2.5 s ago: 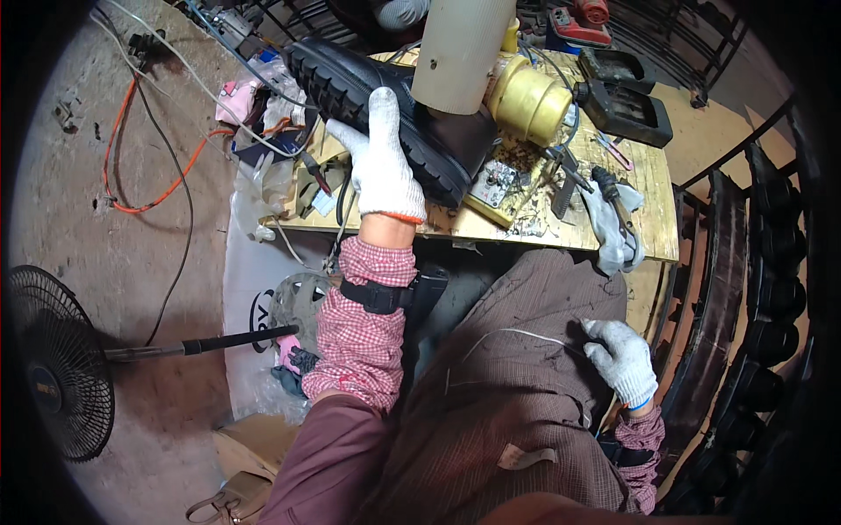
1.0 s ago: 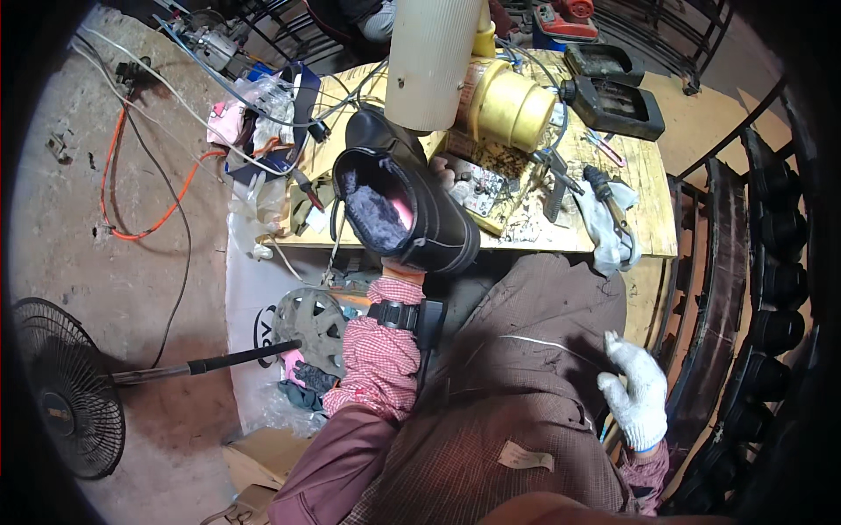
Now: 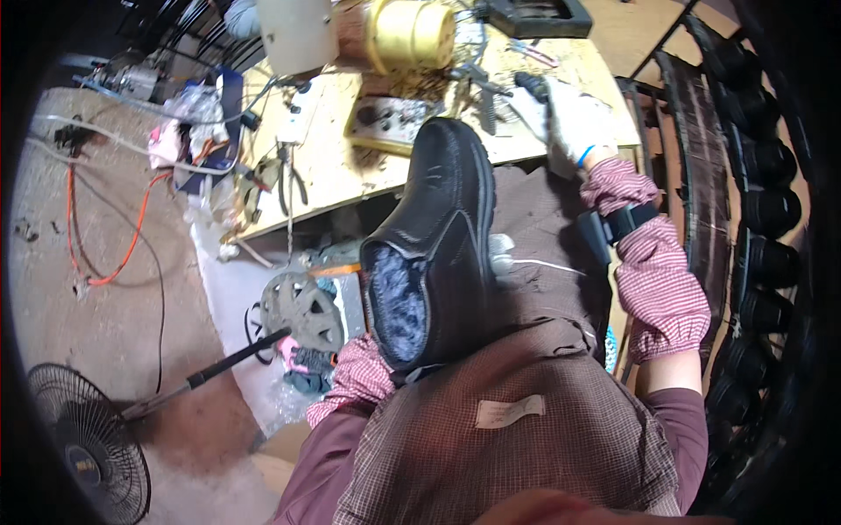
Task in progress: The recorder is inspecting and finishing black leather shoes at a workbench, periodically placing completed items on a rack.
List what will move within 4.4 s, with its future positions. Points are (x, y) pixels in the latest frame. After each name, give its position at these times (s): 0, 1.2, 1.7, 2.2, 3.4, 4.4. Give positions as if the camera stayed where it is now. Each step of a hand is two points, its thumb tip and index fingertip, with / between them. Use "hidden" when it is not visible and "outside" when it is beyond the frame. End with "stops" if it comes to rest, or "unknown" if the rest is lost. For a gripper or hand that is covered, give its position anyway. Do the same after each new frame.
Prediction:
black leather shoe: (431, 243) (403, 255) (385, 246) (709, 370) hidden hidden
small wooden-handled tool with black wrapped tip: (539, 94) (464, 208) (555, 87) (524, 88) stops
left hand: (420, 225)/(473, 228) (386, 241)/(430, 240) (391, 212)/(424, 210) (568, 216)/(626, 218) (637, 267)/(657, 245) (288, 183)/(339, 138)
right hand: (550, 104)/(553, 85) (489, 261)/(481, 224) (545, 120)/(546, 95) (607, 482)/(662, 461) unknown

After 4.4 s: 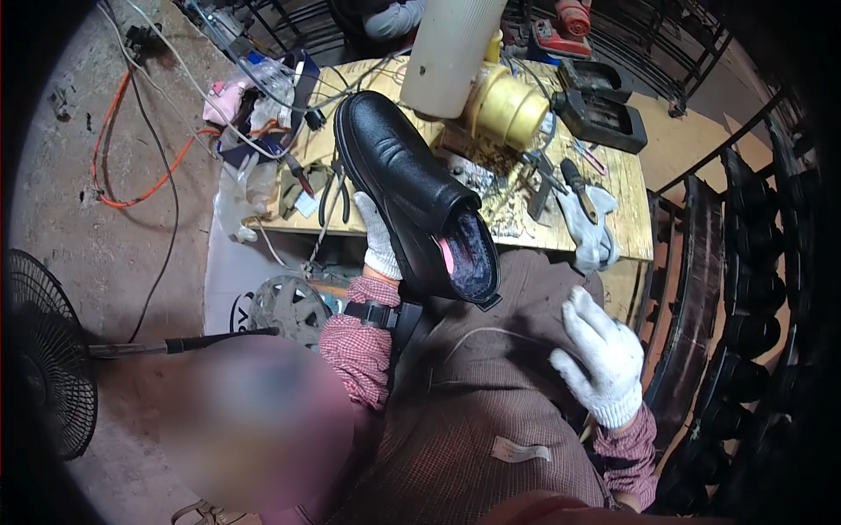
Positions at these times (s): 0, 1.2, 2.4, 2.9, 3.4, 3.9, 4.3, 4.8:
black leather shoe: (413, 194) (375, 137) (369, 159) (625, 365) hidden hidden hidden hidden
left hand: (351, 193)/(408, 170) (351, 134)/(332, 132) (319, 151)/(328, 146) (489, 280)/(524, 278) (634, 353)/(636, 333) (636, 330)/(628, 326) (587, 378)/(618, 308) (359, 211)/(414, 186)
right hand: (556, 356)/(567, 306) (585, 342)/(593, 304) (542, 357)/(528, 331) (597, 435)/(630, 404) unknown

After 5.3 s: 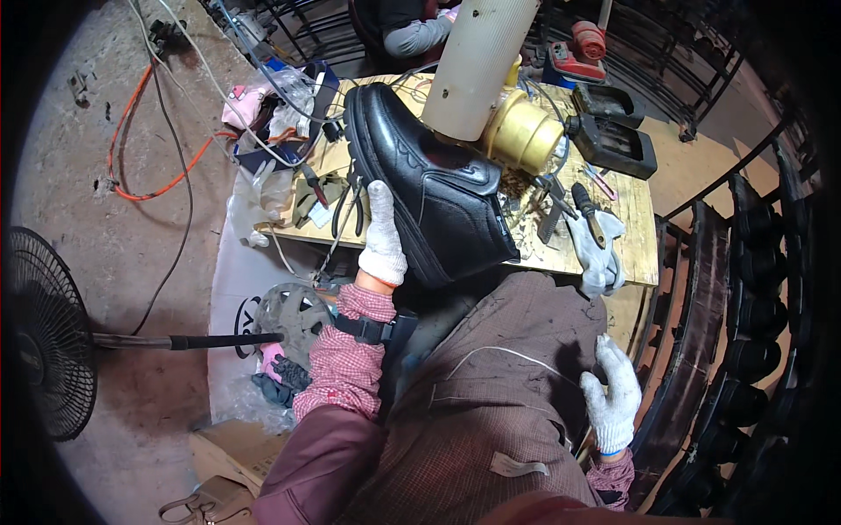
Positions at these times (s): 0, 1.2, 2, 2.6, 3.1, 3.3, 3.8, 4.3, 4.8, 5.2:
black leather shoe: (427, 186) (459, 210) (461, 250) (383, 145) (410, 248) (484, 301) hidden hidden hidden hidden
black leather shoe: hidden hidden hidden hidden hidden hidden hidden hidden (620, 333) (433, 236)
left hand: (366, 180)/(399, 173) (369, 166)/(422, 167) (398, 232)/(424, 220) (365, 129)/(320, 142) (361, 235)/(394, 216) (397, 265)/(457, 258) (625, 362)/(653, 324) (586, 281)/(609, 261) (526, 309)/(583, 327) (369, 226)/(427, 210)
right hand: (585, 376)/(602, 346) (517, 273)/(518, 216) (511, 332)/(517, 282) (589, 365)/(598, 328) (520, 356)/(541, 284) (516, 424)/(539, 374) unknown

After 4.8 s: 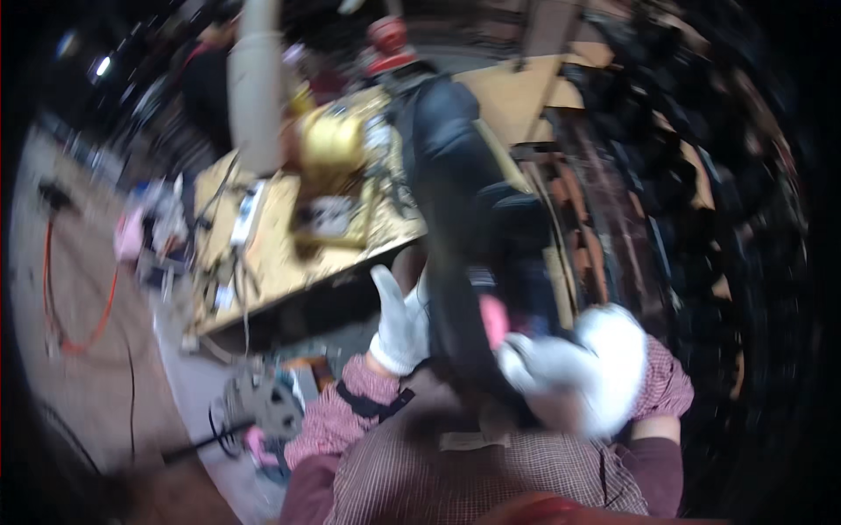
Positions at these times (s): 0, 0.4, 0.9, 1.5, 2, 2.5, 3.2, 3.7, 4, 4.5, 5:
black leather shoe: (476, 243) (311, 273) (278, 256) (294, 258) (235, 213) (253, 238) (238, 217) (252, 240) (252, 269) (331, 307) (363, 276)
left hand: (383, 274)/(462, 264) (253, 289)/(294, 253) (258, 259)/(291, 238) (240, 276)/(260, 251) (211, 199)/(191, 230) (228, 248)/(224, 253) (214, 200)/(198, 238) (234, 251)/(238, 269) (218, 281)/(228, 281) (331, 284)/(352, 273) (302, 294)/(391, 252)
right hand: (502, 375)/(486, 332) (452, 313)/(437, 264) (479, 310)/(469, 273) (467, 307)/(452, 272) (443, 284)/(423, 250) (333, 290)/(309, 283) (436, 305)/(419, 279) (306, 275)/(266, 268) (469, 325)/(453, 314) (461, 340)/(449, 291) (451, 367)/(418, 362)

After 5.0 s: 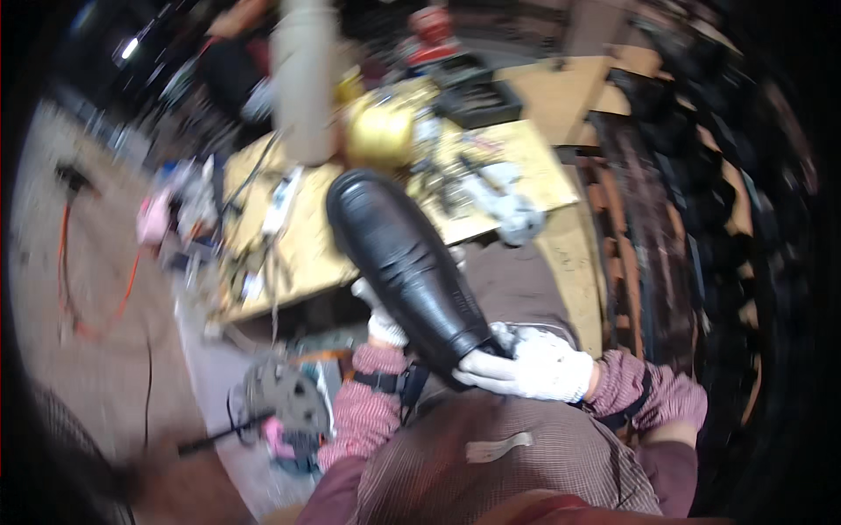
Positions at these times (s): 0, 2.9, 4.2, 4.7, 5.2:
black leather shoe: hidden (300, 243) (291, 217) (296, 246) (320, 242)
left hand: (346, 289)/(442, 251) (270, 243)/(295, 224) (260, 216)/(261, 217) (245, 268)/(265, 238) (317, 238)/(329, 212)
right hand: (496, 377)/(464, 370) (692, 283)/(710, 263) (387, 251)/(342, 231) (518, 325)/(508, 310) (542, 320)/(532, 283)

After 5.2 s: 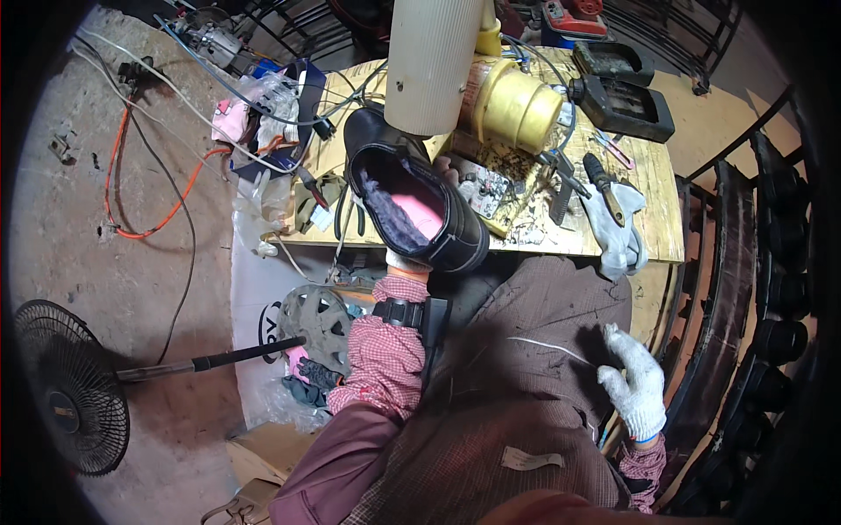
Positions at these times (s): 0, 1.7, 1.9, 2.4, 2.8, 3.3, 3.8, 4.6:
black leather shoe: hidden hidden hidden (686, 264) (430, 199) (419, 196) (432, 208) (372, 128)
left hand: (410, 190)/(432, 165) (688, 327)/(716, 263) (617, 264)/(649, 222) (516, 281)/(613, 281) (365, 197)/(421, 170) (390, 190)/(440, 180) (371, 205)/(428, 179) (336, 111)/(312, 130)

